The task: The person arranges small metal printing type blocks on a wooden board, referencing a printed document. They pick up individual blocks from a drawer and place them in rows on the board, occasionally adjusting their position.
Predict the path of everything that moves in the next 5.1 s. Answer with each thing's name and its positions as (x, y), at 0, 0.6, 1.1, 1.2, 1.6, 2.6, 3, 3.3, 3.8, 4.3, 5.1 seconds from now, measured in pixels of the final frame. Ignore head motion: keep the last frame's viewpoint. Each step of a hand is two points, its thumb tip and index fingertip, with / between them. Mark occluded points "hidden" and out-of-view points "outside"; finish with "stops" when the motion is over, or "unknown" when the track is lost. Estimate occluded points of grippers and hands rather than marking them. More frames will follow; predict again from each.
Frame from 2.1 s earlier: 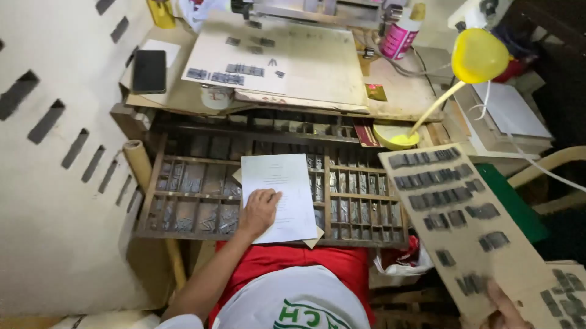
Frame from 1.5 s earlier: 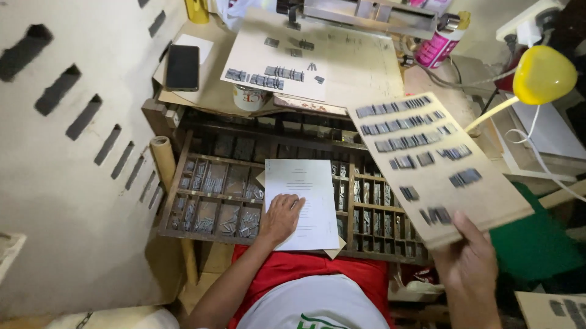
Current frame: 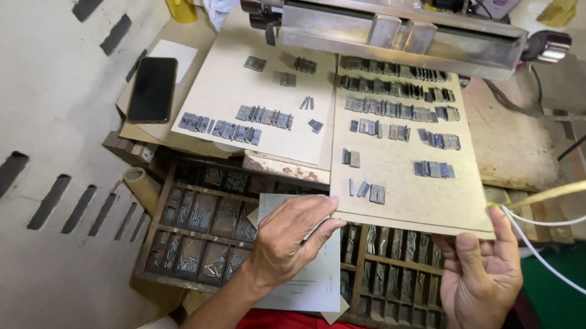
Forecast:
cardboard board with rows of metal type: (405, 142) (402, 136) (399, 127) stops
left hand: (341, 225)/(335, 203) (337, 208)/(326, 184) (335, 195)/(324, 172) (335, 195)/(324, 171) (334, 198)/(321, 175) (245, 260)/(238, 242) (243, 261)/(235, 241) (243, 262)/(236, 240) (272, 257)/(270, 250) (379, 135)/(434, 112) (404, 127)/(430, 107)
right hand: (466, 236)/(494, 209) (455, 223)/(485, 199) (450, 208)/(478, 185) (449, 208)/(478, 185) (454, 215)/(477, 185) (409, 284)/(410, 279) (406, 285)/(406, 280) (404, 285)/(406, 279) (417, 271)/(415, 261) (513, 161)/(512, 128) (492, 134)/(492, 105)

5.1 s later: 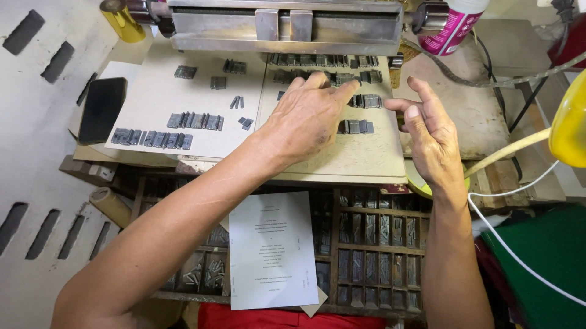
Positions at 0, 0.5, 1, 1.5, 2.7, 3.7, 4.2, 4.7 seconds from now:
left hand: (329, 110)/(352, 88) (336, 113)/(357, 101) (329, 107)/(354, 95) (265, 252)/(274, 242) (208, 259)/(198, 243) stops
right hand: (411, 106)/(411, 78) (406, 105)/(404, 77) (411, 107)/(413, 80) (379, 235)/(375, 225) (389, 262)/(388, 255) (388, 262)/(386, 254) (360, 225)/(365, 214) (282, 163)/(287, 118)

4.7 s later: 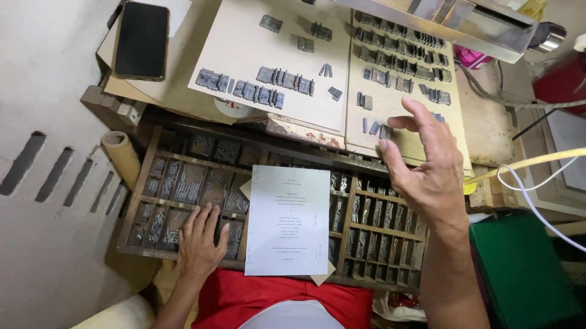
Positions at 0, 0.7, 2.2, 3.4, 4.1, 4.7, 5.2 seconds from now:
narrow bluish metal type block: (375, 128) (373, 126) (372, 126) (374, 131) (370, 157) (366, 179) (366, 179)
left hand: (227, 226)/(217, 209) (226, 227)/(216, 208) (221, 227)/(215, 208) (221, 228)/(216, 209) (221, 229)/(215, 209) (221, 230)/(215, 209) (303, 185)/(301, 172)
right hand: (382, 145)/(404, 103) (371, 135)/(385, 89) (385, 121)/(384, 100) (379, 129)/(388, 94) (356, 117)/(366, 83) (393, 115)/(400, 94) (473, 162)/(474, 150)

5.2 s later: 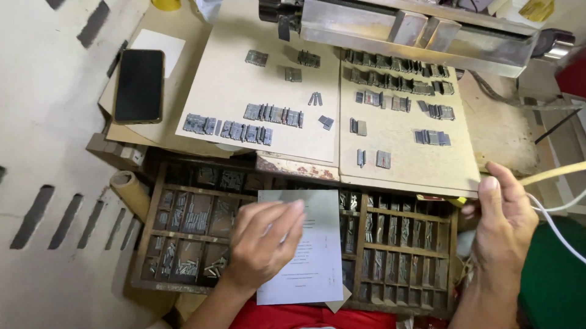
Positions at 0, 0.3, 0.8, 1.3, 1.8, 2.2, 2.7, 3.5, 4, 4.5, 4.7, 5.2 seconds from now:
cardboard board with rows of metal type: (406, 119) (405, 121) (404, 123) (409, 154) (407, 157) (408, 156) (408, 156) (408, 155) (418, 154) (407, 130) (380, 181) (380, 181)
left hand: (304, 217)/(299, 206) (342, 190)/(342, 177) (341, 187)/(345, 185) (330, 168)/(337, 159) (303, 110)/(324, 115) (324, 95)/(317, 120) (316, 102)/(320, 120) (346, 254)/(338, 232) (355, 244)/(355, 232) (348, 204)/(346, 195) (348, 201)/(342, 192) (194, 242)/(181, 227)
right hand: (486, 180)/(486, 166) (470, 172)/(474, 150) (471, 179)/(475, 150) (483, 221)/(483, 194) (479, 222)/(478, 192) (480, 223)/(480, 195) (480, 223)/(477, 189) (481, 253)/(494, 213) (478, 250)/(494, 229) (474, 207)/(487, 196) (482, 213)/(470, 210) (410, 267)/(407, 278)

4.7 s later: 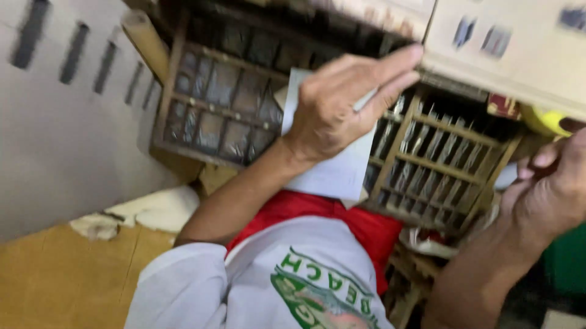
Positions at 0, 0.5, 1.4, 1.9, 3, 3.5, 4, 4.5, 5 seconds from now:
left hand: (414, 77)/(416, 54) (214, 112)/(201, 93) (197, 109)/(176, 89) (197, 108)/(178, 88) (198, 106)/(180, 90) (198, 108)/(179, 88) (199, 106)/(180, 86) (195, 109)/(177, 88) (191, 110)/(177, 91)
right hand: (584, 131)/(564, 127) (439, 182)/(431, 192) (437, 182)/(431, 188) stops

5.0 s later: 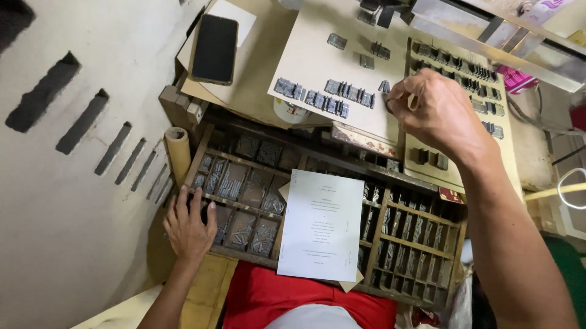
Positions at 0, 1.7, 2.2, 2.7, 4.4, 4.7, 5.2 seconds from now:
small dark square metal type block: (389, 105) hidden (358, 97) (358, 99) hidden hidden hidden
left hand: (211, 207)/(200, 191) (218, 206)/(205, 193) (217, 210)/(203, 193) (217, 206)/(203, 190) (232, 172)/(228, 162) (237, 252)/(242, 237) (284, 245)/(281, 230)

